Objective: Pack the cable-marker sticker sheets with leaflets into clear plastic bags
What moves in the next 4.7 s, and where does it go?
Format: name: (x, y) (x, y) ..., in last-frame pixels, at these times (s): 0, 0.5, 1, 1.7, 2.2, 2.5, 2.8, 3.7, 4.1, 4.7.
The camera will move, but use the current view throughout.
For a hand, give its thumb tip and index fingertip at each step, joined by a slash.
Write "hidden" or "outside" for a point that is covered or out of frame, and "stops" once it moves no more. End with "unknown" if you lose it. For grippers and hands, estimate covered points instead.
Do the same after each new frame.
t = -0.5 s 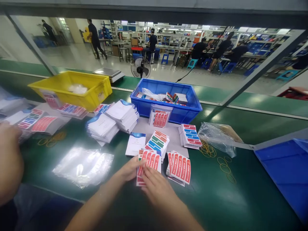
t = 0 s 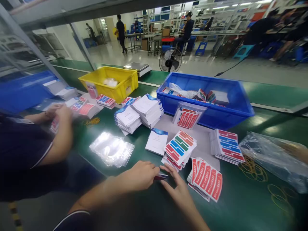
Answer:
red sticker sheet: (160, 176) (152, 171) (149, 172) (153, 178) (152, 188) (153, 189) (153, 188) (153, 191) (155, 190) (159, 184)
clear plastic bag: hidden (111, 147) (111, 147) (119, 151) (148, 163) (152, 165) (152, 166) (141, 167) (141, 167) (129, 160)
left hand: (154, 177)/(157, 176) (125, 158)/(125, 159) (121, 159)/(122, 161) (126, 163)/(127, 167) (151, 182)/(148, 188) (151, 183)/(153, 184) (151, 182)/(152, 187) (144, 181)/(142, 189) (151, 186)/(151, 192) (130, 165)/(129, 172)
right hand: (163, 179)/(164, 164) (160, 176)/(156, 171) (156, 176)/(152, 174) (160, 174)/(161, 163) (153, 180)/(149, 182) (156, 181)/(153, 186) (155, 182)/(152, 188) (158, 185)/(157, 193) (158, 183)/(155, 190) (166, 189)/(168, 171)

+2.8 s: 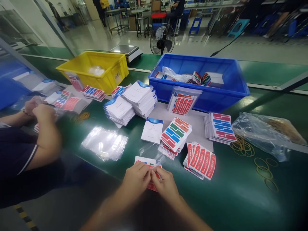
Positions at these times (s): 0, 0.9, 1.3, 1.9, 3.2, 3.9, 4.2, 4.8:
red sticker sheet: (151, 177) (151, 180) (152, 179) (156, 173) (168, 186) (164, 185) (163, 179) (154, 174)
clear plastic bag: (148, 156) (137, 159) (137, 159) (124, 154) (139, 159) (137, 158) (139, 155) (147, 169)
left hand: (148, 171)/(150, 176) (142, 172)/(140, 179) (149, 175)/(149, 181) (125, 159)/(125, 166) (151, 169)/(153, 172) (151, 169)/(151, 171) (153, 171)/(153, 173) (155, 174)/(156, 179)
right hand: (152, 171)/(150, 177) (155, 174)/(155, 181) (155, 172)/(153, 179) (163, 176)/(165, 159) (174, 182)/(168, 181) (168, 182)/(163, 181) (165, 177)/(161, 176) (165, 176)/(163, 168)

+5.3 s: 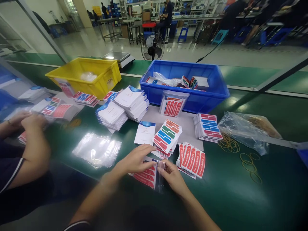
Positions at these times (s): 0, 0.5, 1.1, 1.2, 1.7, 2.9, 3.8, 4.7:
red sticker sheet: (145, 173) (155, 162) (159, 173) (159, 173) (157, 177) (150, 171) (153, 116) (153, 116)
clear plastic bag: (146, 173) (153, 161) (157, 171) (156, 172) (154, 176) (148, 170) (153, 115) (153, 115)
white and blue leaflet: (145, 133) (145, 133) (145, 133) (145, 133) (145, 133) (145, 133) (144, 134) (137, 135)
multicolour sticker sheet: (167, 135) (167, 135) (167, 135) (167, 135) (167, 135) (167, 135) (167, 135) (159, 136)
left hand: (155, 164)/(158, 154) (151, 153)/(150, 157) (155, 162)/(151, 166) (155, 162)/(151, 167) (156, 164)/(155, 165) (145, 149)/(144, 154) (131, 132)/(134, 135) (130, 133)/(135, 131)
right hand: (158, 167)/(159, 168) (168, 160)/(165, 161) (167, 162)/(166, 170) (167, 163)/(166, 171) (162, 164)/(162, 169) (157, 173)/(154, 172) (146, 147)/(145, 130) (160, 135)/(160, 129)

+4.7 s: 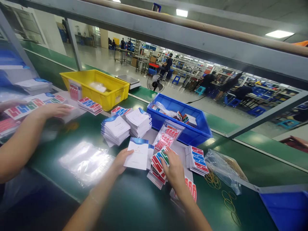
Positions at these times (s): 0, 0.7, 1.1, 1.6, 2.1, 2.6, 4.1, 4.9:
red sticker sheet: (164, 140) (164, 140) (164, 140) (164, 140) (166, 142) (172, 136) stops
clear plastic bag: (164, 139) (164, 139) (164, 139) (164, 139) (165, 141) (170, 134) stops
white and blue leaflet: (137, 154) (141, 159) (141, 159) (144, 164) (148, 168) (148, 168) (148, 205) (153, 209)
multicolour sticker sheet: (161, 160) (164, 160) (165, 161) (149, 167) (144, 162) (144, 162) (148, 194) (153, 198)
left hand: (136, 151)/(138, 149) (141, 155)/(142, 154) (141, 156)/(142, 156) (147, 164)/(149, 161) (143, 159)/(144, 157) (143, 159)/(143, 156) (144, 187)/(144, 185) (150, 190)/(149, 188)
right hand: (162, 159)/(162, 153) (172, 158)/(174, 157) (173, 154)/(175, 156) (160, 148)/(161, 148) (170, 144)/(170, 147) (171, 142)/(175, 141) (188, 207)/(187, 201) (192, 202)/(188, 205)

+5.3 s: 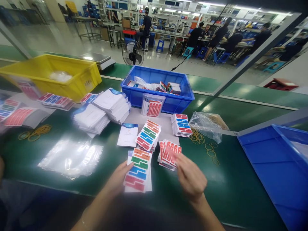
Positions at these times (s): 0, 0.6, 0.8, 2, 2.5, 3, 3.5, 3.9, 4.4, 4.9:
red sticker sheet: (171, 154) (138, 170) (140, 170) (138, 172) (134, 180) (131, 170) (135, 175) (137, 179) (139, 179) (146, 175)
clear plastic bag: hidden hidden (70, 158) (77, 156) (117, 158) (126, 155) (131, 153) (116, 168) (121, 165) (113, 160)
left hand: (135, 163)/(139, 162) (126, 174)/(130, 175) (131, 174)/(136, 172) (94, 162)/(97, 164) (130, 175)/(128, 182) (131, 172)/(134, 173) (126, 169)/(127, 173) (132, 182)/(132, 186) (131, 178)/(129, 184) (111, 165)/(109, 173)
right hand: (175, 166)/(172, 159) (145, 172)/(147, 155) (137, 174)/(137, 160) (143, 167)/(153, 150) (132, 173)/(128, 173) (134, 172)/(132, 175) (133, 175)/(127, 174) (137, 171)/(137, 177) (138, 171)/(140, 176) (154, 173)/(149, 166)

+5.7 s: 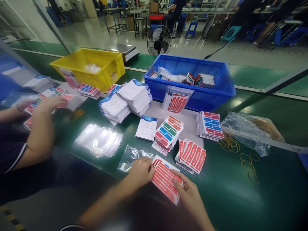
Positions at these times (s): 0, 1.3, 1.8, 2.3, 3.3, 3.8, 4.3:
red sticker sheet: (167, 180) (161, 177) (160, 174) (157, 171) (161, 170) (161, 174) (175, 139)
clear plastic bag: (134, 159) (139, 158) (146, 163) (156, 170) (159, 168) (160, 172) (173, 139)
left hand: (150, 165)/(150, 169) (154, 166)/(154, 170) (151, 152)/(146, 159) (161, 152)/(158, 138) (162, 155)/(156, 159) (164, 160)/(161, 163) (141, 132)/(148, 137)
right hand: (173, 177)/(169, 169) (166, 172)/(162, 166) unknown

